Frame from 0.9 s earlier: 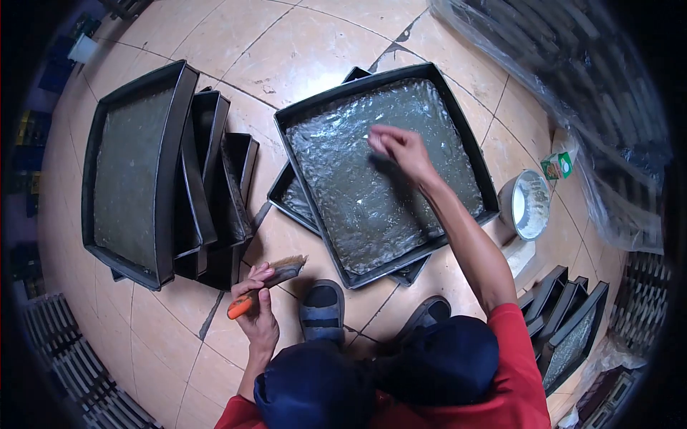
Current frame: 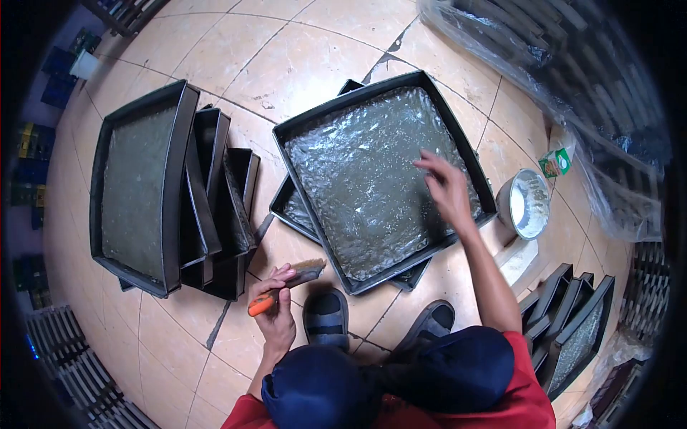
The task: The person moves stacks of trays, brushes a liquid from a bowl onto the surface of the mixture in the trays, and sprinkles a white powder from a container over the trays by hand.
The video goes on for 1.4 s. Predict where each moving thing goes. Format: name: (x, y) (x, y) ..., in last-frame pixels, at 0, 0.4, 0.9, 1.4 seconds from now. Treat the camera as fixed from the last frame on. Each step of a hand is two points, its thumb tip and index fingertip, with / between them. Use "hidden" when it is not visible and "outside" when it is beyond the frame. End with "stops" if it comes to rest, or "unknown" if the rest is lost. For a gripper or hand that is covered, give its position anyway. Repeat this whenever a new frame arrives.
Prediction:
square black tray of dark mixture: (381, 180) (388, 182) (466, 172) (614, 340)
brush with orange handle: (286, 285) (286, 298) (276, 304) (339, 256)
left hand: (287, 286)/(281, 283) (283, 300)/(278, 297) (267, 307)/(262, 299) (325, 259)/(319, 240)
right hand: (430, 175)/(420, 161) (418, 256)/(419, 258) (493, 270)/(491, 255) (593, 337)/(595, 328)

